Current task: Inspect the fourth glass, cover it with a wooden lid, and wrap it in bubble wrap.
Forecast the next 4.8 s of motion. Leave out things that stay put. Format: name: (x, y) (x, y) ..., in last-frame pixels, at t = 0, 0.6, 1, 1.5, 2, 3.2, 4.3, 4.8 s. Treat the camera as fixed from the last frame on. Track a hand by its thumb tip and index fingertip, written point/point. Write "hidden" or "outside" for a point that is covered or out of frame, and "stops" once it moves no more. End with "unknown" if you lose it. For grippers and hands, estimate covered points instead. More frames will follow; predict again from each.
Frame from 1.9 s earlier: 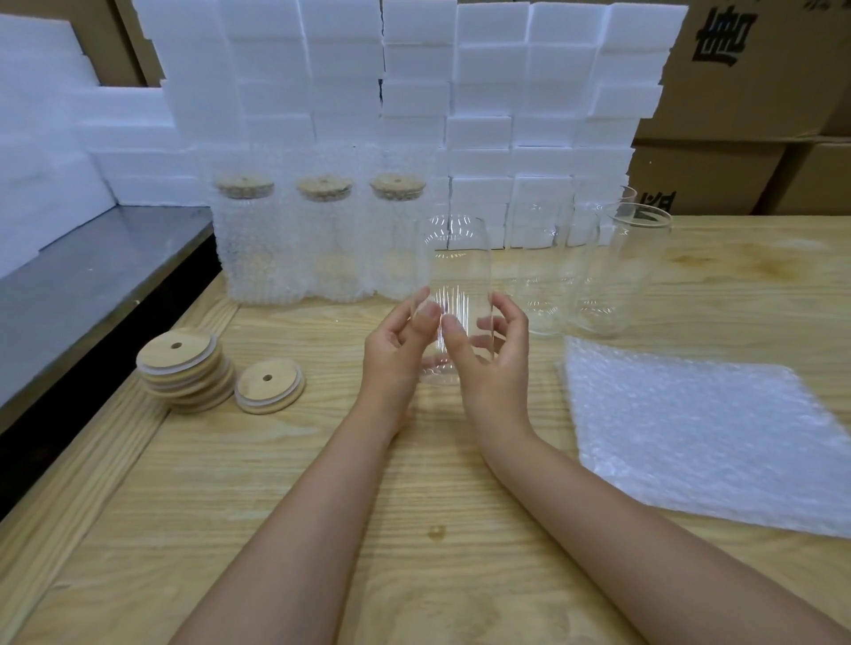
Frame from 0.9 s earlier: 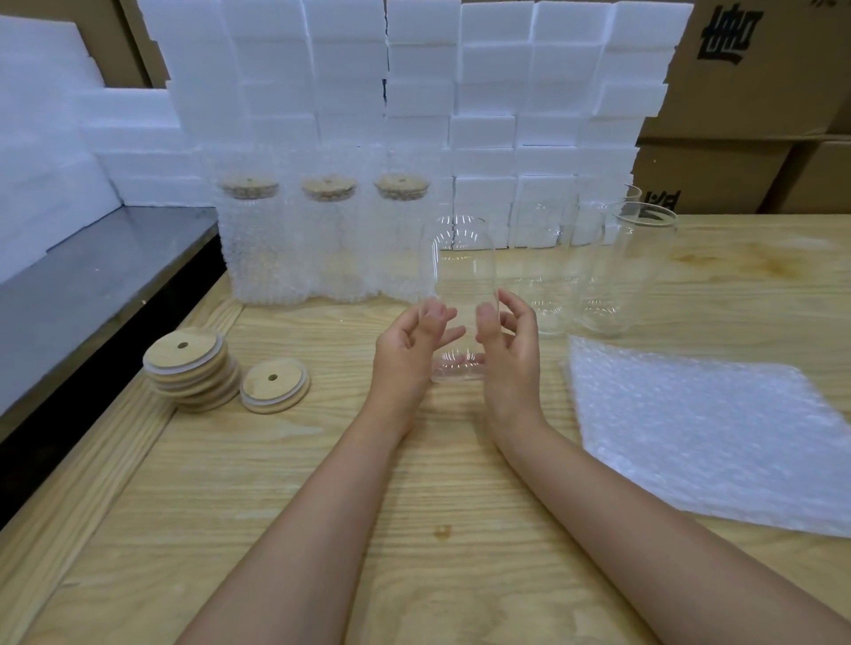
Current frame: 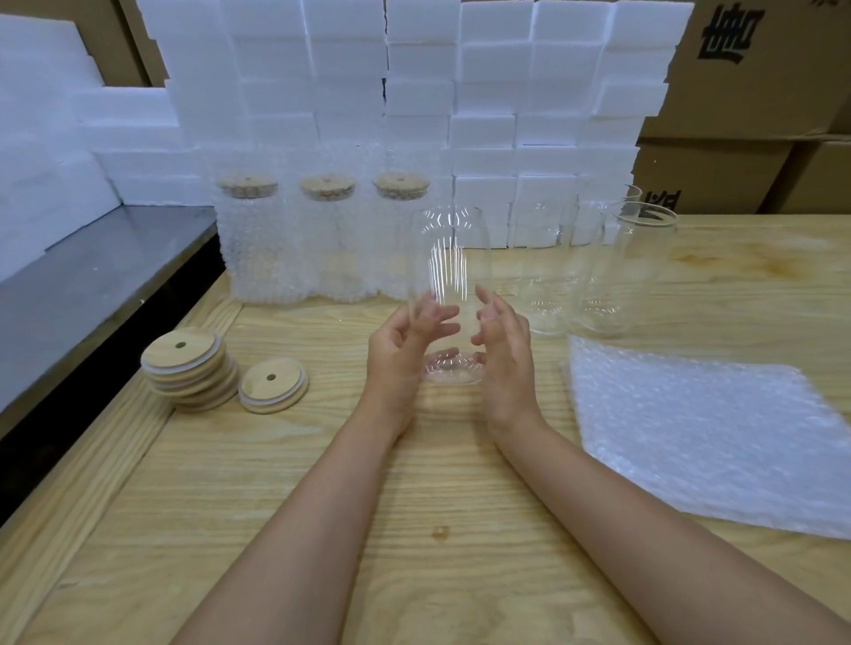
clear drinking glass: (451, 295) (456, 306) (470, 315) (474, 312) (456, 302) (457, 325) (466, 318) (459, 303)
left hand: (442, 308)/(446, 300) (484, 354)/(438, 277) (466, 358)/(432, 278) (461, 352)/(431, 277) (481, 362)/(431, 289) (465, 353)/(419, 284) (443, 346)/(428, 276) (481, 358)/(423, 260)
right hand: (482, 310)/(472, 282) (445, 329)/(480, 283) (422, 358)/(475, 285) (425, 356)/(483, 295) (416, 345)/(488, 265) (415, 362)/(479, 286) (413, 361)/(482, 285) (422, 343)/(492, 264)

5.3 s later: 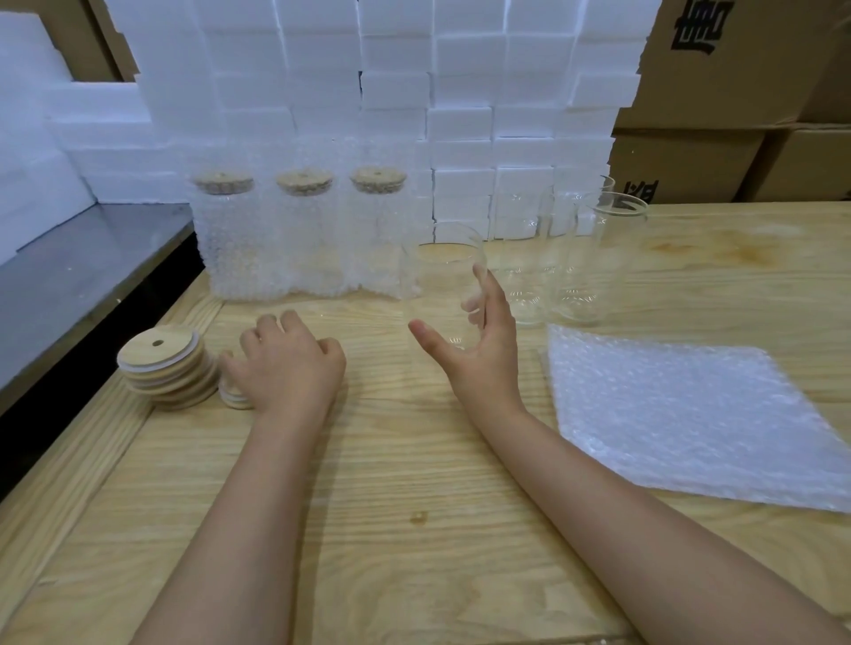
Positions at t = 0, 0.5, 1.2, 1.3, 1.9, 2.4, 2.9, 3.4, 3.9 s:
clear drinking glass: (445, 293) (444, 304) (444, 308) (445, 309) (445, 312) (441, 309) (432, 299) (427, 293) (427, 293)
round wooden lid: (245, 386) (292, 331) (407, 201) (428, 223) (442, 243) (439, 242) (430, 229) stops
bubble wrap pouch: (686, 414) (686, 414) (686, 414) (686, 414) (686, 414) (686, 414) (686, 414) (661, 399) (517, 325)
left hand: (313, 343)/(286, 328) (338, 348)/(312, 315) (443, 179)/(413, 188) (466, 213)/(434, 213) (437, 228)/(440, 248) (456, 287)/(426, 227) (449, 321)/(396, 266) (425, 298)/(376, 268) (371, 295)/(396, 327)
right hand: (412, 324)/(472, 258) (407, 323)/(463, 270) (406, 324)/(465, 274) (406, 322)/(465, 274) (404, 313)/(485, 238) (408, 312)/(478, 234) (439, 347)/(496, 243) (689, 380)/(674, 377) (556, 293)/(544, 278)

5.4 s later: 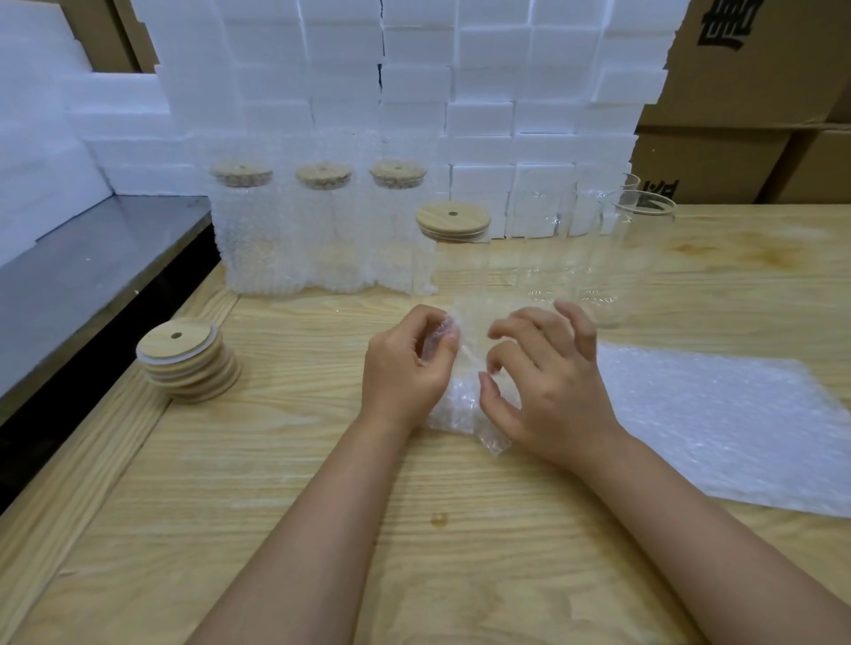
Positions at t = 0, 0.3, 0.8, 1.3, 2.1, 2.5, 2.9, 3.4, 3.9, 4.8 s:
clear drinking glass: (449, 290) (449, 290) (449, 290) (466, 276) (520, 225) (533, 231) (530, 217) (521, 225) (533, 228) (511, 243)
round wooden lid: (452, 219) (452, 219) (452, 219) (473, 210) (571, 143) (588, 162) (591, 147) (578, 153) (588, 150) (543, 157)
bubble wrap pouch: (485, 379) (480, 381) (496, 373) (499, 377) (504, 366) (500, 360) (497, 356) (491, 348) stops
left hand: (454, 328)/(449, 330) (450, 329)/(477, 308) (449, 342)/(449, 337) (461, 348)/(462, 349) (471, 344)/(456, 342) (440, 319)/(438, 313) (442, 303)/(438, 303) (424, 294)/(428, 280) (460, 278)/(456, 294) (480, 297)/(461, 268)
right hand: (491, 359)/(501, 362) (488, 363)/(497, 368) (466, 253)/(501, 189) (441, 254)/(475, 198) (525, 171)/(575, 135) (556, 170)/(590, 160) (542, 164)/(596, 136) (531, 168)/(581, 145) (551, 163)/(586, 145) (500, 190)/(548, 147)

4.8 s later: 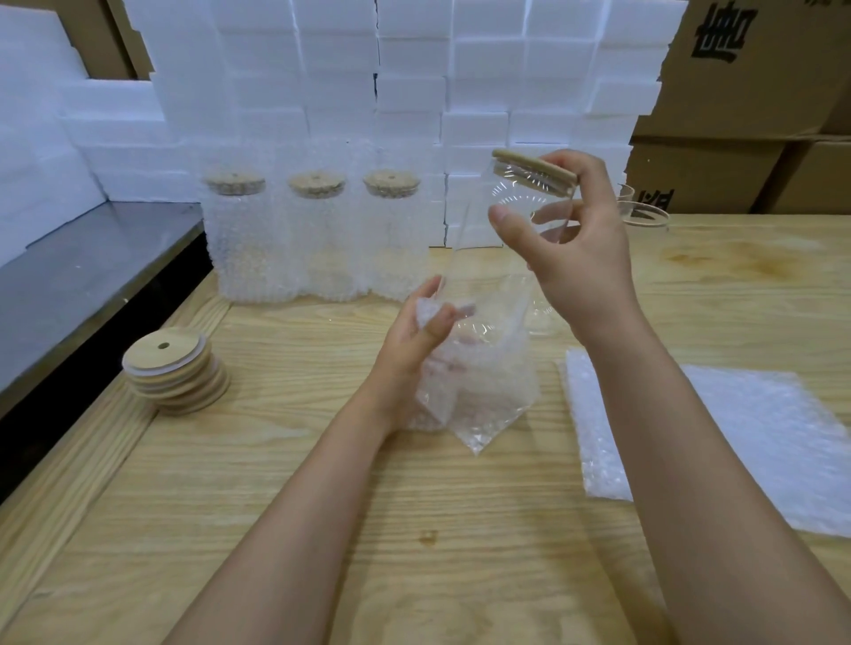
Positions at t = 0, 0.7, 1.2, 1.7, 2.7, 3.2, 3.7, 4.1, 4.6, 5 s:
clear drinking glass: (503, 255) (496, 277) (518, 259) (491, 273) (471, 283) (482, 271) (473, 292) (447, 299) (442, 313) (420, 300)
round wooden lid: (535, 169) (510, 188) (547, 169) (498, 183) (473, 194) (501, 181) (473, 207) (446, 216) (441, 229) (422, 217)
bubble wrap pouch: (475, 363) (471, 358) (472, 349) (469, 364) (465, 336) (471, 326) (474, 327) (453, 323) (450, 310) (417, 290)
left hand: (469, 310)/(454, 279) (420, 298)/(424, 287) (482, 376)/(463, 282) (479, 308)/(450, 272) (486, 292)/(436, 239) (478, 342)/(462, 288) (476, 315)/(461, 278) (449, 321)/(466, 312) (448, 333)/(443, 288) (431, 307)/(415, 283)
right hand: (492, 202)/(540, 159) (480, 249)/(513, 173) (508, 208)/(557, 161) (456, 222)/(511, 169) (439, 240)/(484, 178) (456, 217)/(510, 170) (441, 237)/(475, 193) (499, 261)/(489, 220) (551, 201)/(555, 189) (446, 317)/(452, 287)

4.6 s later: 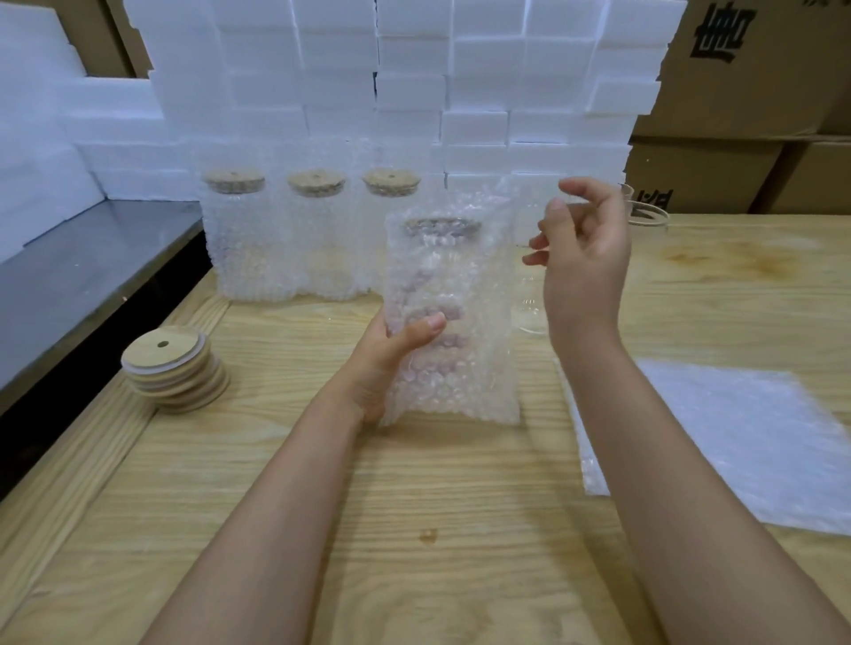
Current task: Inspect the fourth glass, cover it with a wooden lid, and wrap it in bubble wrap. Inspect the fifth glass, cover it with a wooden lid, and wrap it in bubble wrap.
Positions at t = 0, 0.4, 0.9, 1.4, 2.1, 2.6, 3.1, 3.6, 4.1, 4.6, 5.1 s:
clear drinking glass: (443, 311) (420, 299) (465, 297) (455, 294) (440, 288) (468, 276) (463, 247) stops
round wooden lid: (441, 227) (422, 215) (468, 215) (456, 213) (443, 228) (477, 214) (468, 188) stops
bubble wrap pouch: (451, 309) (418, 288) (463, 285) (455, 296) (437, 275) (468, 267) (463, 238) stops
left hand: (449, 332)/(443, 286) (432, 305)/(416, 282) (403, 269)/(422, 235) (457, 346)/(447, 304) (473, 345)/(411, 288) (415, 332)/(392, 281) (421, 337)/(415, 293) stops
right hand: (552, 200)/(556, 187) (446, 315)/(453, 285) (410, 321)/(490, 266) (445, 323)/(442, 290) (403, 339)/(459, 281) (430, 296)/(498, 264) (429, 259)/(492, 240) (443, 221)/(502, 172) (461, 199)/(453, 191) (456, 199)/(479, 168) (454, 301)/(447, 285)

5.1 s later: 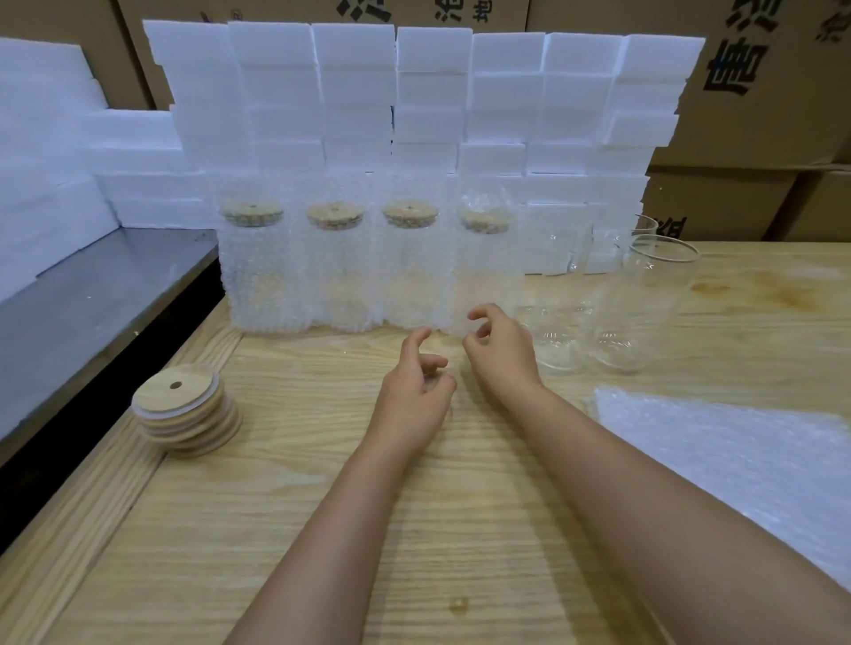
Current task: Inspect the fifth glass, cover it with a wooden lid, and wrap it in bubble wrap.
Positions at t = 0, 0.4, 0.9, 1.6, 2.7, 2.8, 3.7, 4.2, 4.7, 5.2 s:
clear drinking glass: (558, 302) (558, 302) (548, 325) (457, 345) (470, 369) (470, 370) (445, 350) (440, 346) (461, 359) (450, 349)
left hand: (447, 372)/(432, 327) (444, 373)/(431, 328) (480, 385)/(435, 318) (496, 390)/(437, 313) (471, 378)/(445, 313) (477, 382)/(445, 314) (469, 368)/(423, 309) (468, 385)/(415, 307) (478, 389)/(439, 313) (473, 370)/(433, 305)
right hand: (473, 335)/(466, 318) (558, 277)/(596, 237) (527, 339)/(525, 322) (450, 384)/(524, 304) (432, 351)/(500, 330) (462, 330)/(502, 334) (404, 390)/(464, 308) (462, 351)/(462, 308) (463, 316)/(486, 319) (413, 379)/(475, 310)

